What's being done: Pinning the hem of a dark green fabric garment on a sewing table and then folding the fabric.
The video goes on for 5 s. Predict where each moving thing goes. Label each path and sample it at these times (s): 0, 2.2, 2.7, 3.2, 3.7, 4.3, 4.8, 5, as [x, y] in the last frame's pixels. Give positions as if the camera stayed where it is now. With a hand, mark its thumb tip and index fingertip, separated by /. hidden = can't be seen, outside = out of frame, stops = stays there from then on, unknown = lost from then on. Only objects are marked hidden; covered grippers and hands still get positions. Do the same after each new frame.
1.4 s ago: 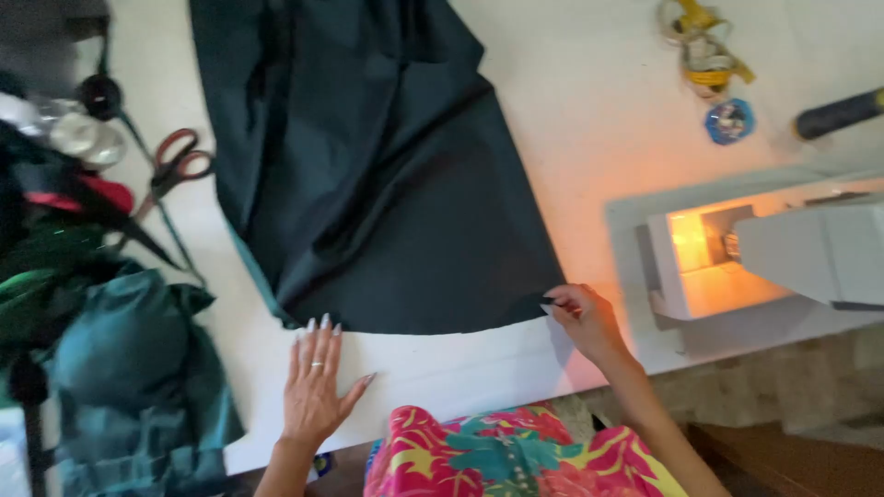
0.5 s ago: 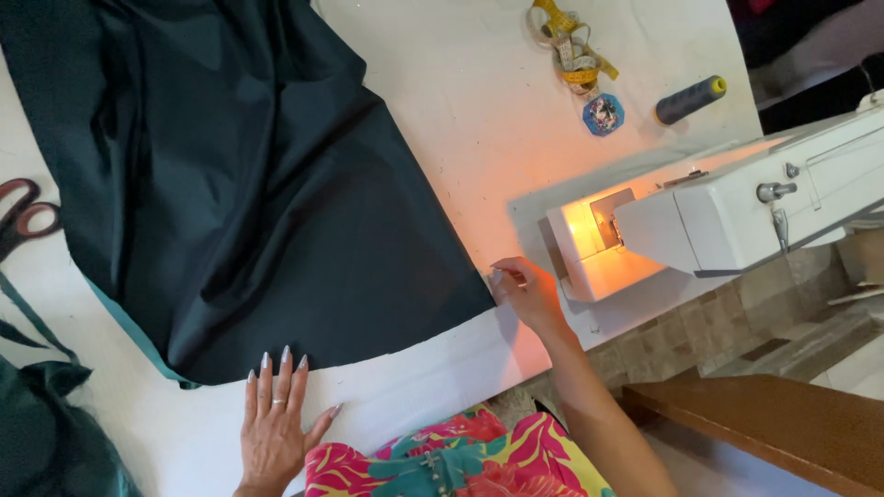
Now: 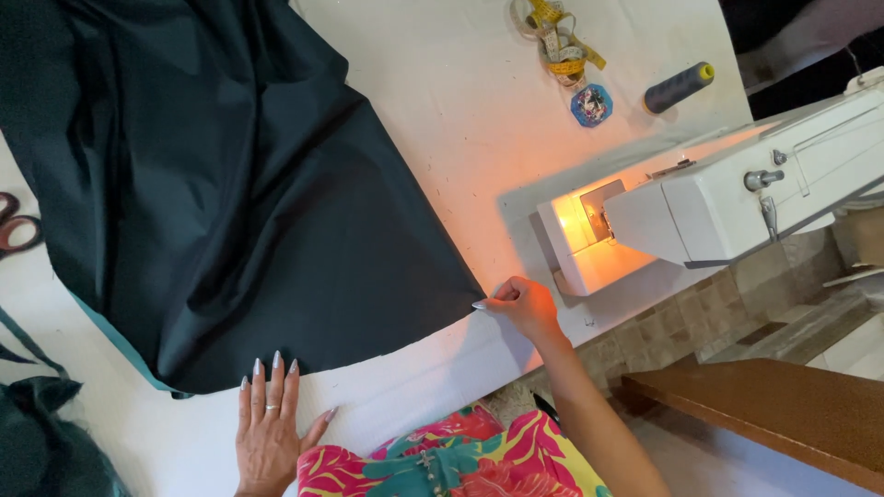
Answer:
round blue pin holder: [591, 105] hidden [499, 114] [355, 213] stops
dark green fabric garment: [235, 200] [256, 177] stops
right hand: [476, 304]/[500, 305] [570, 120]/[615, 80] [494, 124]/[516, 91] [368, 236]/[350, 181] [359, 208]/[355, 202] [369, 198]/[374, 198] [368, 199]/[372, 192] [372, 192]/[359, 184]

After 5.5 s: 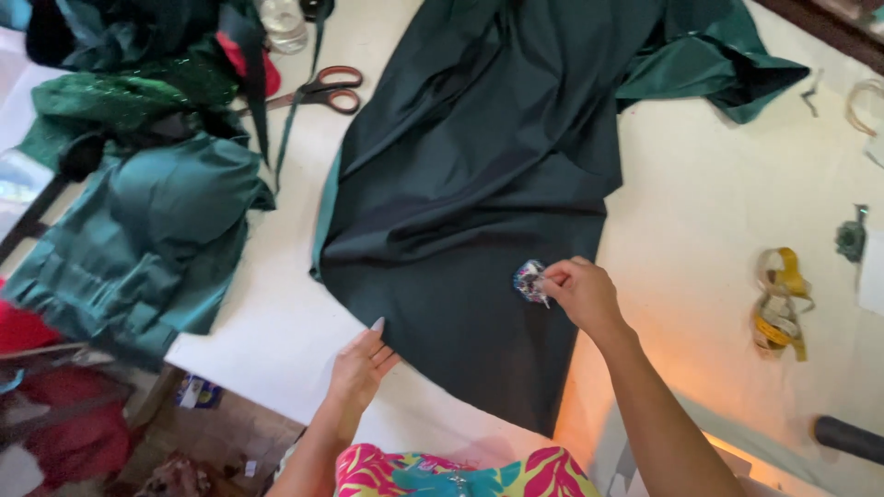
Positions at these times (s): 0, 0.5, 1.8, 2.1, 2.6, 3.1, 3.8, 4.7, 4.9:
sewing pin: hidden hidden hidden hidden [484, 303] [398, 334] stops
left hand: [382, 322]/[383, 327] [382, 322]/[379, 324] [371, 311]/[364, 314] [372, 311]/[365, 314] [371, 311]/[368, 315] stops
right hand: [543, 284]/[544, 279] [537, 278]/[537, 277] [539, 299]/[535, 282] [530, 297]/[524, 293] [505, 300]/[504, 300] [410, 338]/[404, 334] [407, 342]/[405, 336] [406, 331]/[406, 331] [404, 332]/[403, 333]

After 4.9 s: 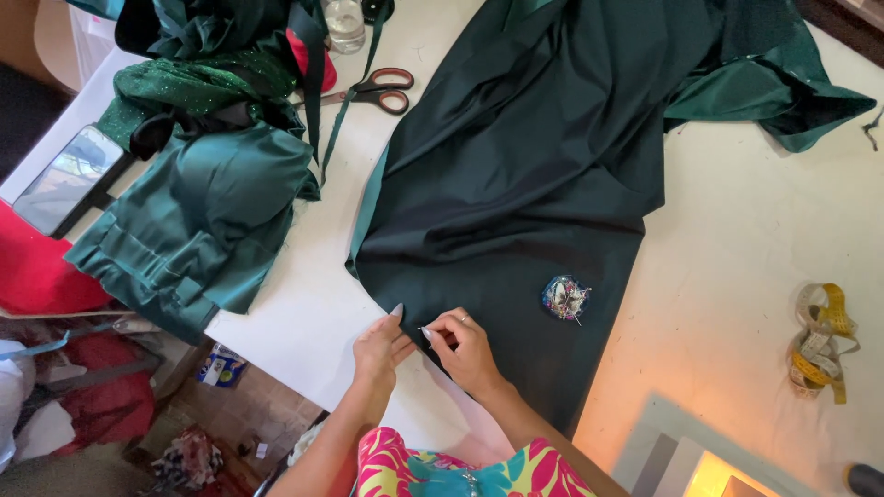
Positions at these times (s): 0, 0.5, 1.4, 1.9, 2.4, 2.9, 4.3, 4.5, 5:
dark green fabric garment: [519, 200] [521, 200] [520, 204] [513, 208] [512, 216] [501, 227] [521, 215] stops
left hand: [403, 307]/[401, 311] [403, 304]/[400, 309] [402, 309]/[398, 313] [404, 327]/[411, 320] [446, 355]/[456, 360] [452, 359]/[455, 361] [474, 363]/[471, 371] [473, 360]/[473, 370] [469, 356]/[469, 369]
right hand: [431, 330]/[429, 331] [431, 337]/[428, 337] [428, 333]/[427, 333] [525, 379]/[507, 384] [579, 374]/[566, 366] [588, 377]/[582, 358] [583, 454]/[580, 472] [572, 450]/[578, 472] [589, 440]/[588, 456]

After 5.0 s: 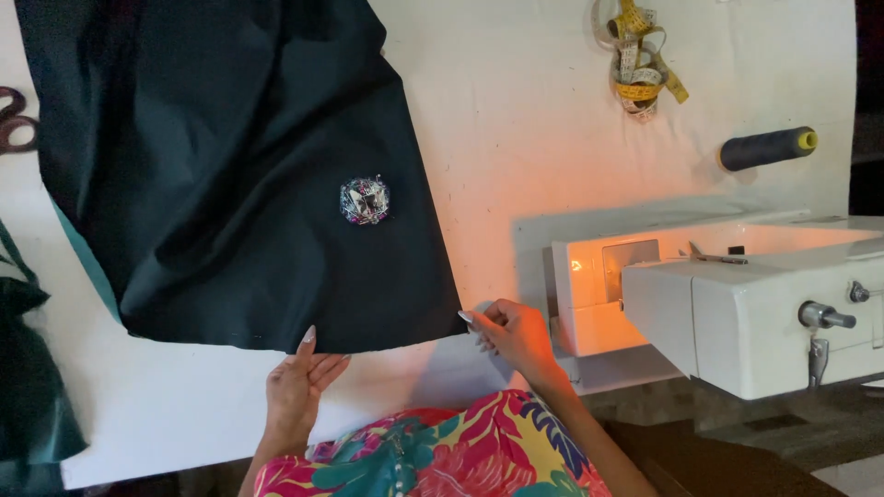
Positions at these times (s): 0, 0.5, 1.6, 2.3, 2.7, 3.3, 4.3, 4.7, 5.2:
sewing pin: hidden hidden [389, 189] [371, 167] [349, 335] [342, 336] [340, 342] [342, 347] [332, 348]
left hand: [309, 329]/[326, 336] [314, 332]/[329, 352] [312, 336]/[320, 349] [312, 336]/[321, 348] [310, 337]/[320, 350] [309, 340]/[320, 351] [296, 336]/[312, 351] [296, 338]/[308, 351] [293, 337]/[308, 343]
right hand: [468, 315]/[478, 327] [467, 319]/[477, 328] [397, 192]/[393, 174] [381, 159]/[382, 157] [363, 329]/[355, 324] [352, 332]/[347, 329] [346, 340]/[346, 337] [347, 344]/[350, 344] [344, 345]/[343, 344]

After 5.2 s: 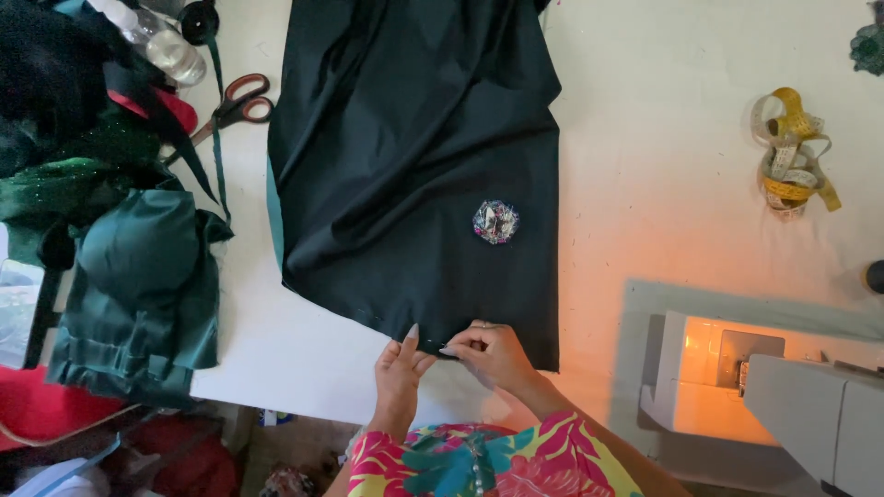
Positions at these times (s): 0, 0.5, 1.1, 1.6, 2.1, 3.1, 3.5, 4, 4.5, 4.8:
sewing pin: [362, 312] [362, 312] [362, 312] [364, 324] [396, 313] [405, 297] [430, 316] [404, 324] [386, 325] [387, 324]
left hand: [413, 324]/[422, 334] [410, 332]/[415, 330] [393, 324]/[394, 329] [362, 312]/[367, 309] [361, 304]/[362, 312] [366, 308]/[364, 314] stops
right hand: [449, 346]/[447, 345] [449, 346]/[448, 344] [428, 331]/[427, 329] [374, 323]/[378, 317] [415, 320]/[417, 319] [423, 305]/[427, 303] [443, 313]/[445, 311] [414, 328]/[414, 323] [401, 333]/[403, 333] [402, 330]/[408, 331]

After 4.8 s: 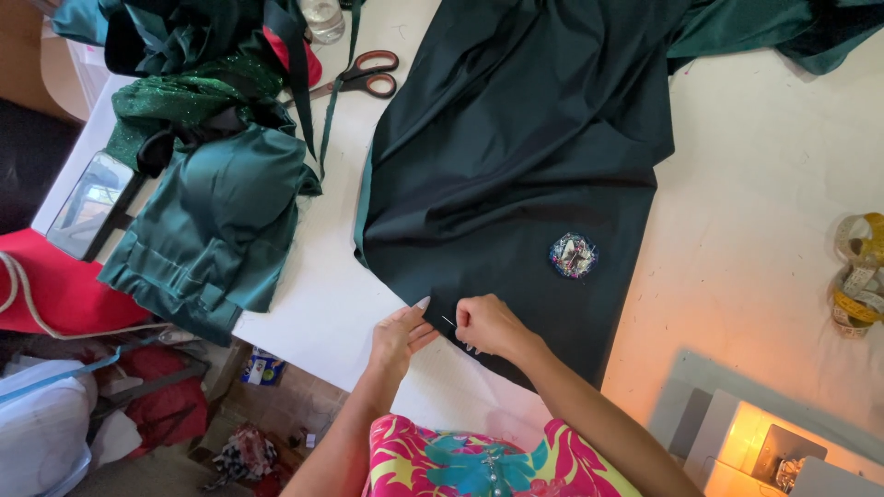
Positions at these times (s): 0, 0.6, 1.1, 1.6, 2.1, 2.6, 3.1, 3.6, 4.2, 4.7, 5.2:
right hand: [458, 331]/[464, 334] [454, 333]/[462, 334] [454, 326]/[454, 320] [448, 313]/[461, 305] [449, 322]/[459, 312] [446, 330]/[447, 321] [451, 330]/[449, 320] [451, 326]/[448, 321] stops

